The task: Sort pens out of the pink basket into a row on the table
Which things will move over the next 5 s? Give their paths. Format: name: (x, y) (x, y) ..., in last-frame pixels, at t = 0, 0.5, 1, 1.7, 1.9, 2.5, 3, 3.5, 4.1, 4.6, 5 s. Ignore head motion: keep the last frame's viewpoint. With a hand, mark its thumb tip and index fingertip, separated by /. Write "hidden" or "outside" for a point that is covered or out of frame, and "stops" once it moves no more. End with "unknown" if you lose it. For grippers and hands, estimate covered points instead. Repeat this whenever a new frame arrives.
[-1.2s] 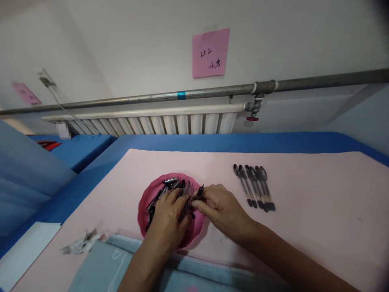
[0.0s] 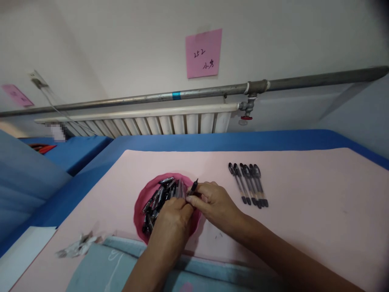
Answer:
black gel pen: (192, 191) (194, 185) (201, 179) (192, 196) (182, 204) (186, 200) (188, 202) (188, 202) stops
left hand: (190, 208)/(194, 209) (188, 209)/(191, 211) (187, 205)/(191, 205) (158, 180)/(161, 188) (159, 181)/(160, 185) (167, 183)/(171, 191) (169, 185)/(170, 192) (165, 182)/(168, 189) (157, 180)/(162, 187) stops
right hand: (190, 196)/(194, 205) (192, 191)/(190, 197) (198, 184)/(194, 185) (189, 201)/(193, 211) (186, 210)/(187, 220) (189, 208)/(191, 214) (186, 207)/(188, 211) (186, 211)/(186, 206) (188, 204)/(187, 210) stops

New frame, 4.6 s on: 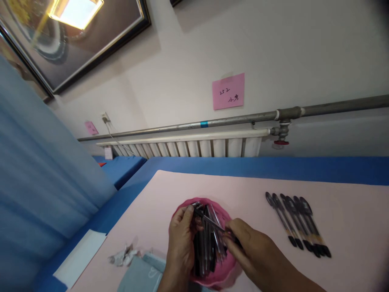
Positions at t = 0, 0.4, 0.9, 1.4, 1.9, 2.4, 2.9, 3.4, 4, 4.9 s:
black gel pen: (221, 229) (221, 229) (223, 232) (226, 227) (224, 221) (222, 216) (223, 211) (217, 216) (259, 205) (303, 216)
black and clear pen cap: hidden hidden hidden hidden hidden hidden (192, 207) (197, 214) (240, 189) hidden
left hand: (193, 204)/(196, 209) (193, 204)/(196, 208) (196, 206)/(198, 212) (183, 202)/(188, 204) (178, 213)/(181, 212) (186, 221)/(186, 217) (191, 213)/(192, 208) (190, 218)/(197, 211) (198, 218)/(198, 203) (172, 205)/(173, 203)
right hand: (226, 236)/(224, 238) (226, 234)/(224, 240) (225, 237)/(222, 237) (224, 229)/(225, 240) (227, 223)/(226, 232) (227, 222)/(225, 229) (235, 216)/(227, 214) (236, 218)/(227, 219) (271, 214)/(265, 214) (294, 226)/(284, 224)

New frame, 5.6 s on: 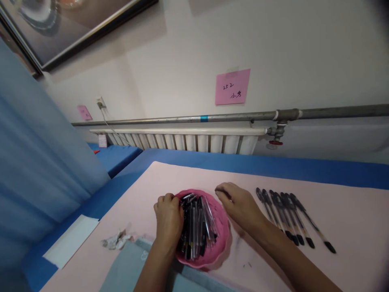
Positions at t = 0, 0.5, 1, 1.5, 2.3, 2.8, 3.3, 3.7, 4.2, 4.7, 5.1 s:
clear pen barrel: hidden hidden hidden hidden hidden (213, 191) (229, 179) (225, 183) (223, 184) (202, 206) (194, 214)
black ink refill: hidden hidden hidden hidden hidden hidden hidden hidden hidden (182, 199) (167, 194)
left hand: (180, 204)/(181, 203) (185, 210)/(186, 212) (193, 218)/(189, 220) (193, 220)/(195, 216) (196, 221)/(195, 218) (192, 207)/(196, 211) (206, 212)/(209, 214) (207, 215)/(209, 218) (206, 214)/(210, 218) (181, 195)/(178, 192) (165, 189)/(162, 187)
right hand: (221, 190)/(216, 195) (209, 213)/(212, 214) (212, 213)/(214, 216) (213, 213)/(214, 215) (213, 210)/(214, 213) (215, 196)/(215, 203) (225, 177)/(225, 184) (222, 180)/(223, 187) (219, 183)/(220, 190) (205, 211)/(206, 217) (202, 224)/(200, 231)

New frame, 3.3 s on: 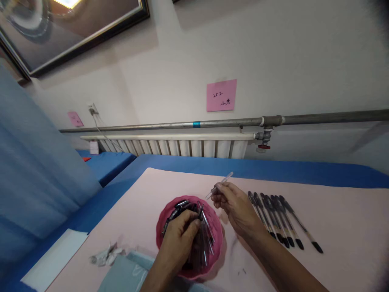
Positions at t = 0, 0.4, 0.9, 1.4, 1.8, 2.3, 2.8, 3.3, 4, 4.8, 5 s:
clear pen barrel: (219, 185) (216, 188) (214, 190) (194, 213) (187, 222) (186, 223) (187, 224) (195, 213) (203, 200) stops
black ink refill: hidden hidden hidden (175, 207) (160, 202) (160, 203) (162, 202) (194, 209) (203, 199) stops
left hand: (199, 219)/(201, 221) (199, 222)/(202, 225) (199, 221)/(203, 225) (174, 203)/(171, 199) (157, 197)/(154, 196) (158, 197)/(155, 196) (162, 197)/(157, 195) (163, 198)/(162, 198) (167, 215)/(174, 212) (168, 215)/(175, 210) (182, 221)/(191, 215)
right hand: (216, 183)/(216, 190) (213, 185)/(214, 192) (211, 189)/(212, 196) (198, 218)/(199, 224) (195, 232)/(193, 240) (195, 234)/(192, 240) (195, 234)/(191, 240) (194, 217)/(198, 223) (200, 204)/(202, 210) stops

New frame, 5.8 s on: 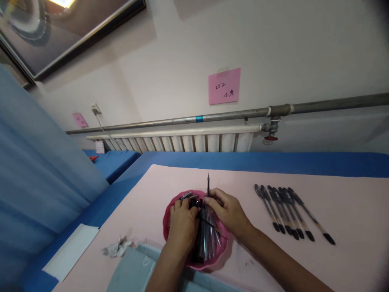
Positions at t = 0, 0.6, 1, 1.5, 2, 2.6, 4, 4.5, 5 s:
clear pen barrel: (208, 194) (206, 197) (205, 197) (206, 197) (209, 198) (200, 202) (188, 216) (192, 212) (196, 212)
black ink refill: (208, 192) (206, 195) (205, 195) (206, 195) (209, 196) (199, 200) (187, 216) (191, 211) (196, 205)
black ink refill: (208, 223) (207, 216) (194, 207) (178, 195) hidden hidden hidden hidden hidden
black pen grip tip: hidden hidden hidden hidden hidden hidden (169, 196) (180, 200) (189, 203)
left hand: (196, 215)/(199, 210) (195, 211)/(198, 209) (191, 204)/(196, 201) (191, 203)/(194, 200) (193, 208)/(201, 206) (178, 200)/(179, 197) (171, 195)/(171, 195) (178, 194)/(179, 195) (189, 201)/(191, 202)
right hand: (206, 197)/(209, 203) (205, 200)/(206, 205) (204, 201)/(205, 205) (204, 200)/(205, 205) (207, 191)/(208, 197) (198, 208)/(201, 214) (192, 222)/(195, 230) (191, 214)/(195, 223) (192, 211)/(195, 222)

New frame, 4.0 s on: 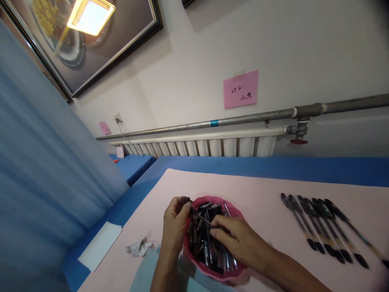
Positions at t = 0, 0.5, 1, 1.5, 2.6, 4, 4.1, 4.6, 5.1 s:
clear pen barrel: (207, 223) (212, 219) (216, 219) (221, 207) (228, 203) stops
black ink refill: (206, 222) (211, 218) (216, 212) (220, 206) (228, 201) (230, 201) stops
black pen grip tip: (187, 201) (199, 206) (208, 210) (213, 196) (227, 189) (240, 190) (244, 192) (247, 196) (246, 196)
left hand: (190, 201)/(189, 200) (196, 199)/(197, 200) (209, 207)/(210, 208) (195, 203)/(196, 206) (200, 231)/(201, 232) (204, 212)/(201, 213) (203, 210)/(199, 208) (207, 210)/(203, 206) (209, 211)/(206, 210)
right hand: (212, 229)/(216, 238) (211, 221)/(215, 231) (211, 218)/(216, 229) (219, 209)/(217, 210) (223, 203)/(227, 209) (225, 199)/(227, 205) (226, 199)/(226, 205) (227, 200)/(225, 201) (226, 202)/(224, 202)

